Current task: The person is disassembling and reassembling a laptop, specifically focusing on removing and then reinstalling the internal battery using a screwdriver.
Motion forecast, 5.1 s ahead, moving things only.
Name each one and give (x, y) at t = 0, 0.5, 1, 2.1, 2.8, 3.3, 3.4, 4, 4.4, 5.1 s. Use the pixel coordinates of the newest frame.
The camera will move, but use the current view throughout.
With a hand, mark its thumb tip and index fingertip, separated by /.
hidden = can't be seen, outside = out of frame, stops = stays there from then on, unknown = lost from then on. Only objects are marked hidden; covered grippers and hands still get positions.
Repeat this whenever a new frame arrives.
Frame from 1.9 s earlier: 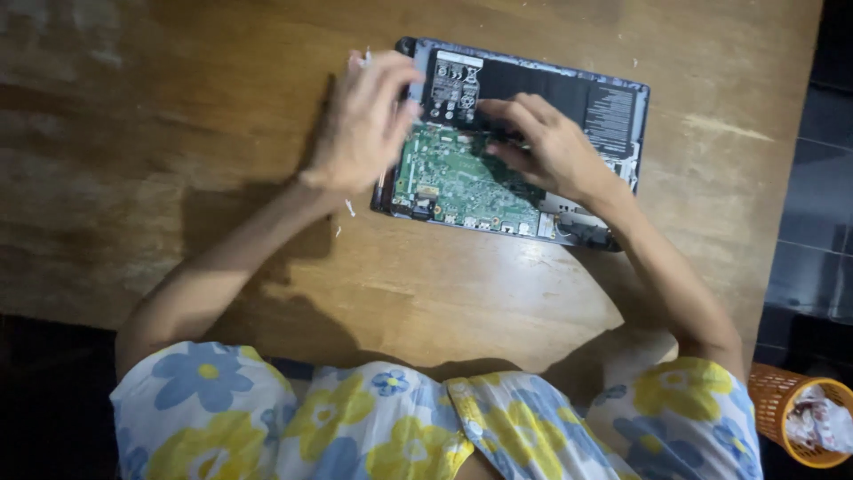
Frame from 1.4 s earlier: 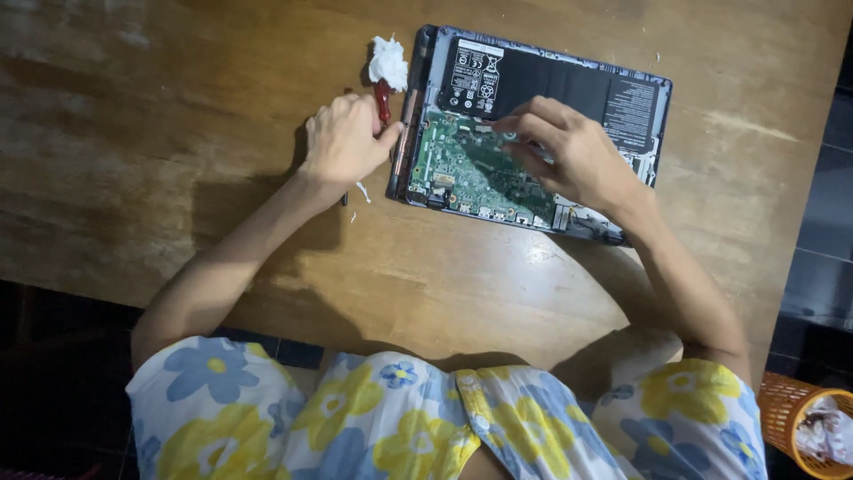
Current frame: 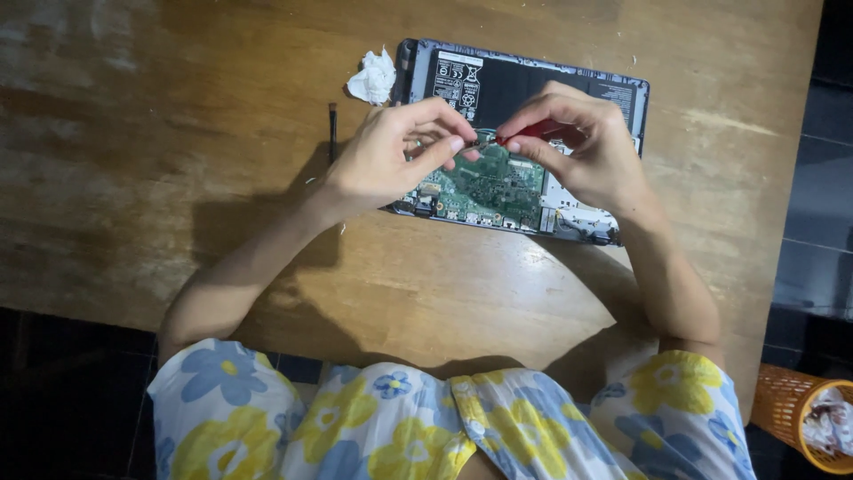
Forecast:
red-handled screwdriver: (520, 135) (510, 137) (513, 138) (520, 142) (518, 144) (520, 145) (531, 127) (543, 124) (527, 138) (462, 85)
left hand: (460, 144)/(473, 139) (464, 150)/(472, 144) (458, 145)/(467, 139) (468, 154)/(474, 147) (473, 155)/(482, 152) (471, 149)/(478, 145) (461, 133)/(467, 129) (455, 120)/(462, 120) (451, 121)/(457, 122) (445, 77)/(447, 34)
right hand: (504, 147)/(501, 135) (495, 143)/(499, 146) (498, 145)/(497, 139) (499, 138)/(499, 141) (491, 136)/(493, 143) (493, 138)/(497, 148) (511, 124)/(513, 129) (530, 119)/(528, 110) (521, 135)/(521, 124) (453, 87)/(454, 85)

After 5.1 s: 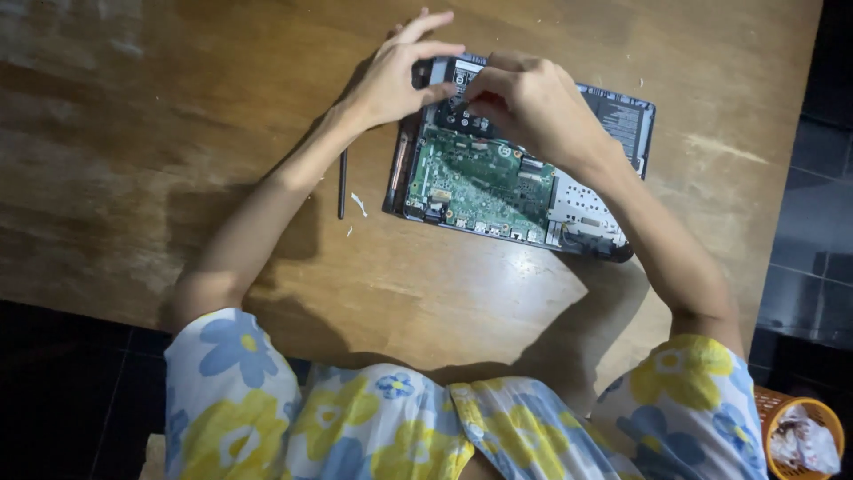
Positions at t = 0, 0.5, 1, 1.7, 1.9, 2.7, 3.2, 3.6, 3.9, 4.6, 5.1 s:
red-handled screwdriver: (482, 99) (472, 94) (460, 96) (464, 86) (463, 85) (452, 92) stops
left hand: (462, 89)/(466, 46) (461, 95)/(466, 50) (457, 94)/(463, 55) (426, 108)/(436, 109) (439, 118)/(436, 114) (443, 116)/(438, 111) (437, 114)/(440, 110) stops
right hand: (473, 100)/(474, 98) (459, 101)/(464, 98) (460, 99)/(471, 94) (471, 84)/(463, 89) (459, 90)/(463, 85) (452, 87)/(459, 85) (429, 94)/(463, 72) (450, 88)/(459, 81) (438, 97)/(463, 84) (452, 89)/(453, 67) (468, 84)/(457, 75)

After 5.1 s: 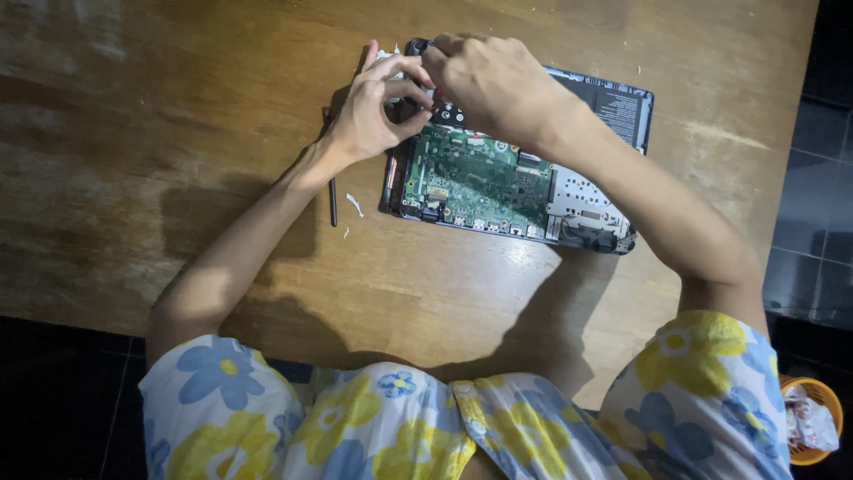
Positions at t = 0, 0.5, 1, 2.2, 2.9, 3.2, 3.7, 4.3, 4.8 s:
right hand: (459, 80)/(447, 72) (450, 75)/(452, 68) (455, 73)/(457, 67) (437, 85)/(451, 79) (446, 72)/(460, 74) (436, 76)/(452, 78) (443, 82)/(453, 77) (452, 72)/(451, 68) (434, 90)/(444, 75)

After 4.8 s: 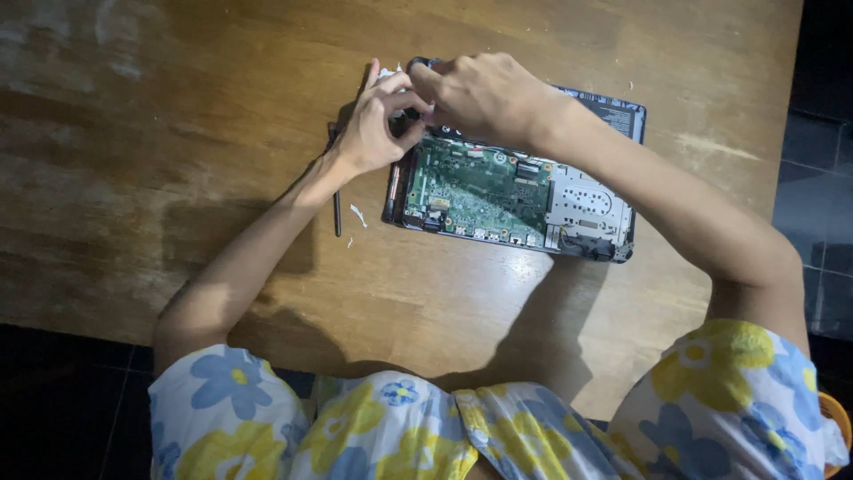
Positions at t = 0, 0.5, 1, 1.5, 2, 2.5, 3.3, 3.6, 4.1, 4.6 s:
red-handled screwdriver: hidden (442, 109) (462, 101) (451, 104) (440, 109) hidden hidden (436, 81) (442, 87) (443, 87)
left hand: (425, 120)/(428, 117) (420, 121)/(428, 120) (422, 123)/(430, 121) (421, 123)/(429, 123) (426, 121)/(429, 119) (423, 122)/(428, 121) (420, 108)/(429, 93) (438, 123)/(435, 62) (451, 113)/(436, 34) (447, 109)/(436, 27)
right hand: (434, 106)/(444, 92) (459, 105)/(452, 111) (448, 113)/(473, 93) (452, 83)/(462, 92) (434, 105)/(439, 87) (441, 96)/(453, 87) (432, 92)/(436, 79) (414, 92)/(438, 64) (424, 93)/(449, 81) (431, 96)/(447, 81)

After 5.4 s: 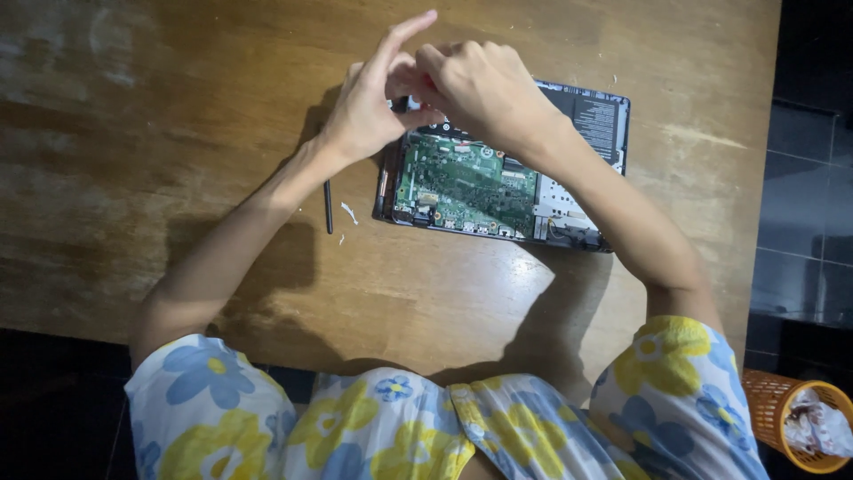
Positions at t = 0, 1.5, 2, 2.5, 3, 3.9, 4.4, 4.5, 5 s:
left hand: (440, 112)/(428, 15) (438, 110)/(434, 46) (439, 115)/(434, 58) (438, 111)/(438, 28) (435, 108)/(433, 88) (439, 98)/(438, 79) (440, 108)/(427, 91) (440, 103)/(430, 85) (442, 102)/(450, 87)
right hand: (417, 86)/(441, 84) (424, 100)/(418, 66) (419, 93)/(429, 83) (413, 100)/(433, 84) (411, 88)/(442, 80) (420, 93)/(437, 69) (421, 87)/(443, 74) (418, 92)/(439, 71) (434, 90)/(452, 81)

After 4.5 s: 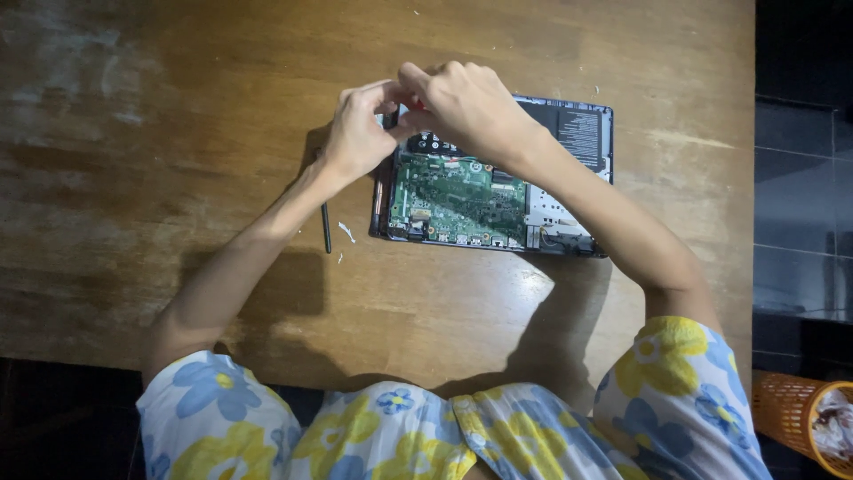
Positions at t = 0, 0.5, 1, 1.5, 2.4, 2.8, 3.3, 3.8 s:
red-handled screwdriver: (418, 105) (424, 106) (502, 133) (499, 149) (491, 153) (488, 153) (492, 160) (492, 162)
left hand: (425, 123)/(414, 107) (426, 122)/(433, 108) (436, 137)/(455, 139) (451, 161)/(459, 137) (460, 144)/(457, 142) (458, 149)/(460, 130) (452, 147)/(461, 133) (454, 150)/(452, 136)
right hand: (403, 114)/(422, 93) (419, 111)/(435, 102) (512, 138)/(520, 125) (508, 148)/(514, 144) (494, 167)/(496, 162) (503, 149)/(492, 170) (506, 146)/(493, 183) (503, 148)/(490, 193)

